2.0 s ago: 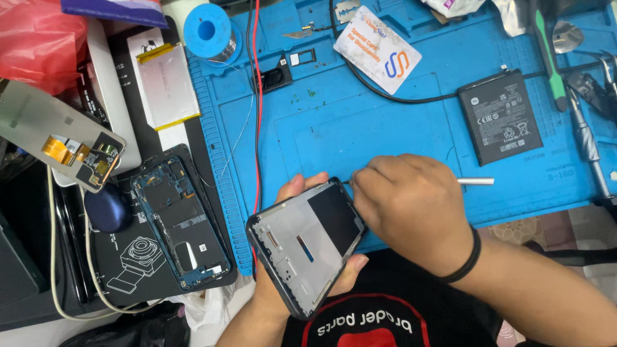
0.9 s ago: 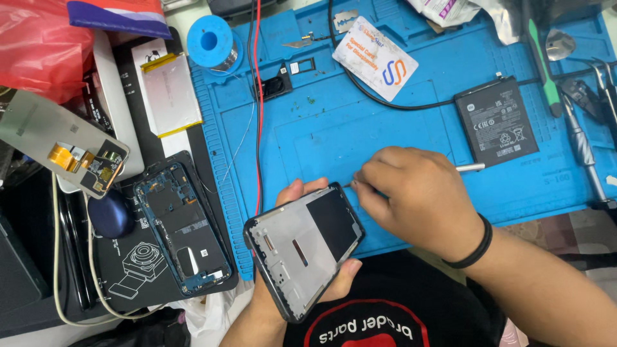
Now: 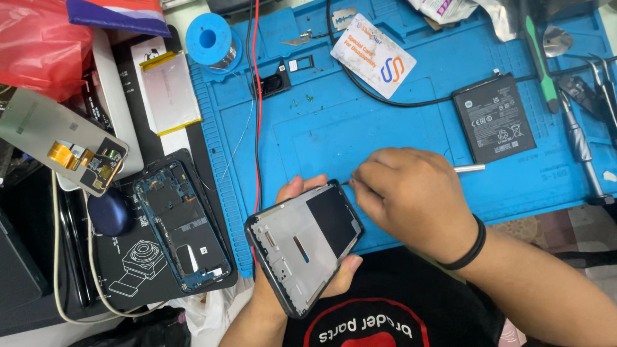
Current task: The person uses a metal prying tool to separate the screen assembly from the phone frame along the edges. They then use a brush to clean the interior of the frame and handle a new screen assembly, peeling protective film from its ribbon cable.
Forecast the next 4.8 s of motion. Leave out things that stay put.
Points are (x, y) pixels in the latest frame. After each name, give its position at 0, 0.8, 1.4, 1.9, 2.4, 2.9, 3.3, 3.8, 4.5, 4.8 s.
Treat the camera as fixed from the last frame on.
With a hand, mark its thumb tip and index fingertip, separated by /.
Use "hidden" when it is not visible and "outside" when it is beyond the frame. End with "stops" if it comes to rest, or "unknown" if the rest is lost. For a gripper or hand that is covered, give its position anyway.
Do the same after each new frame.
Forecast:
black and silver phone frame: (305, 247) (307, 246) (306, 247) (308, 247) (300, 250) (222, 289) (210, 292) (192, 267) (304, 213) (311, 226)
silver metal prying knife: (460, 169) (460, 178) (460, 177) (462, 179) (485, 185) (534, 194) (532, 194) (532, 195) (475, 179) (472, 177)
left hand: (358, 261)/(297, 180) (362, 261)/(301, 179) (361, 261)/(300, 181) (360, 261)/(300, 180) (353, 266)/(293, 179) (191, 233)/(260, 200) (247, 331)/(187, 219) (221, 308)/(157, 190) (357, 232)/(295, 152) (364, 232)/(300, 161)
right hand: (354, 186)/(367, 182) (355, 183)/(367, 183) (356, 189)/(369, 188) (355, 190)/(369, 189) (377, 191)/(387, 188) (420, 180)/(432, 175) (419, 182)/(430, 177) (420, 180)/(431, 175) (367, 184)/(376, 183) (369, 185)/(378, 186)

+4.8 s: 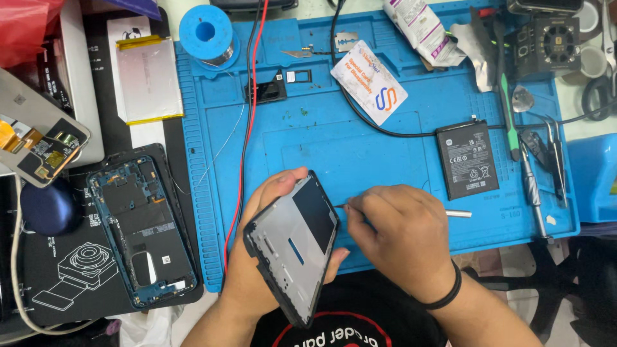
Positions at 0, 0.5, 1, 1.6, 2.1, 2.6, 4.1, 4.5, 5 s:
black and silver phone frame: (292, 247) (298, 253) (300, 256) (306, 265) (288, 241) (286, 243) (287, 245) (287, 246) (289, 255)
silver metal prying knife: (449, 213) (452, 222) (461, 232) (472, 231) (466, 239) (471, 240) (470, 242) (467, 239) (478, 237)
left hand: (343, 256)/(290, 179) (345, 258)/(296, 185) (345, 255)/(297, 188) (346, 260)/(306, 197) (337, 247)/(299, 184) (334, 250)/(281, 178) (336, 246)/(305, 191) (336, 248)/(299, 190) (333, 254)/(286, 189)

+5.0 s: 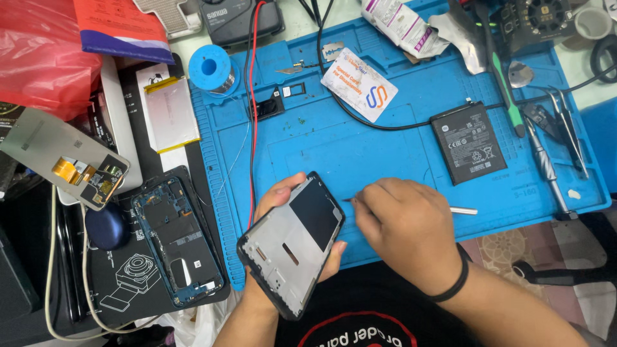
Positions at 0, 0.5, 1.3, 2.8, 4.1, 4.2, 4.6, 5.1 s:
black and silver phone frame: (291, 245) (299, 260) (365, 218) (326, 188) stops
silver metal prying knife: (455, 210) (458, 212) (487, 65) stops
red plastic bag: (46, 60) (46, 60) (46, 60) outside (232, 296) (239, 292) (268, 281) (292, 287)
clear bubble wrap sleeve: hidden hidden hidden hidden (250, 223) (257, 217) (292, 211) (330, 244)
left hand: (344, 246)/(289, 189) (347, 257)/(303, 216) (394, 239)/(342, 235) unknown
right hand: (356, 203)/(368, 205) (370, 239)/(350, 220) (405, 184)/(390, 185) (77, 43)/(33, 29) (284, 275)/(199, 261) (307, 270)/(223, 256) (346, 266)/(278, 252) (374, 292)/(353, 270)

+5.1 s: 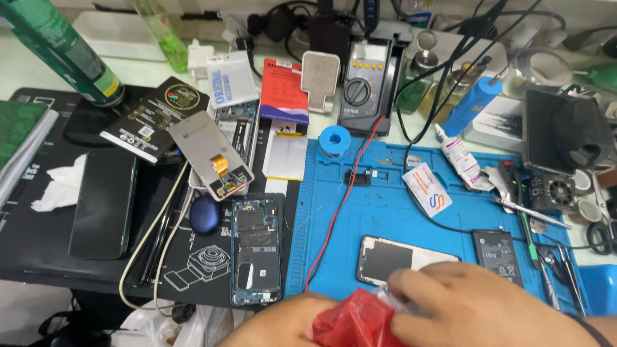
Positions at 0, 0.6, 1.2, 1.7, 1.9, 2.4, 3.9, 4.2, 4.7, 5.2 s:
red plastic bag: (357, 324) (332, 325) (316, 342) (350, 326) (362, 316) (376, 335) (359, 281) (334, 271) (380, 298) (439, 206)
black screen package with gold logo: hidden hidden hidden hidden hidden hidden (401, 268) (377, 259) (415, 251) (501, 239)
clear bubble wrap sleeve: (397, 299) (391, 298) (393, 333) (411, 318) (418, 313) (404, 290) (407, 266) (379, 267) (432, 290) hidden
left hand: outside/(366, 327) (336, 345)/(354, 307) outside/(335, 335) outside/(368, 302) (364, 341)/(349, 272) (371, 344)/(360, 297) (346, 254)/(348, 227) (340, 227)/(342, 213) (376, 250)/(375, 238) (314, 245)/(323, 234)
right hand: outside/(412, 326) (424, 279)/(411, 276) (433, 320)/(417, 318) outside/(394, 313) outside/(398, 294) (402, 328)/(389, 278) (407, 293)/(418, 277) (405, 302)/(413, 283) (421, 266)/(433, 267) (488, 229)/(474, 221)

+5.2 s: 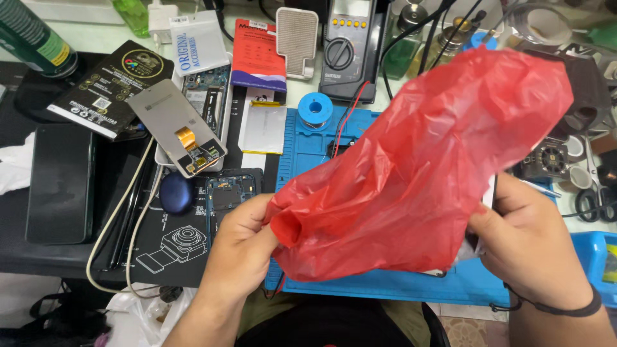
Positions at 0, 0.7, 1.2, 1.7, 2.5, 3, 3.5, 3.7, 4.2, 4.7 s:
red plastic bag: (419, 173) (406, 218) (296, 179) (151, 52) (188, 9) stops
black screen package with gold logo: (485, 207) (491, 223) (494, 231) (505, 227) (428, 210) (393, 261) (376, 251) (372, 244) (348, 239) (346, 235)
left hand: (292, 221)/(302, 209) (298, 212)/(308, 202) (199, 179)/(207, 163) (110, 78)/(107, 65) (360, 236)/(341, 144) (402, 310)/(411, 202) (384, 279)/(396, 200) (387, 267)/(393, 193) (382, 260)/(401, 199) (373, 272)/(398, 196)
right hand: (473, 197)/(459, 190) (472, 230)/(458, 208) (562, 233)/(530, 225) (556, 236)/(532, 227) (475, 237)/(468, 206) (439, 258)/(438, 222) (422, 263)/(423, 235) (410, 253)/(420, 227) (405, 225)/(422, 221) (409, 245)/(414, 220)

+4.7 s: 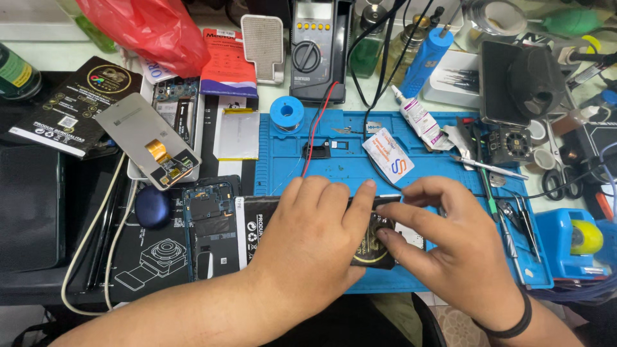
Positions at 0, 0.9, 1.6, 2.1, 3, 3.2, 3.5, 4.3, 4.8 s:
black screen package with gold logo: (323, 233) (369, 214) (349, 262) (350, 269) (351, 278) (354, 278) (352, 283) (357, 296) (373, 253)
left hand: (354, 267)/(370, 189) (383, 247)/(367, 176) (354, 231)/(359, 212) (359, 243)/(364, 224) (358, 250)/(367, 236) (361, 252)/(367, 238) (356, 258)/(365, 244) (358, 280)/(365, 263) (372, 268)/(371, 240)
right hand: (385, 237)/(387, 212) (404, 209)/(402, 179) (374, 201)/(385, 185) (376, 215)/(386, 199) (378, 231)/(386, 214) (380, 230)/(387, 213) (385, 256)/(381, 235) (392, 282)/(384, 257) (388, 256)/(418, 226)

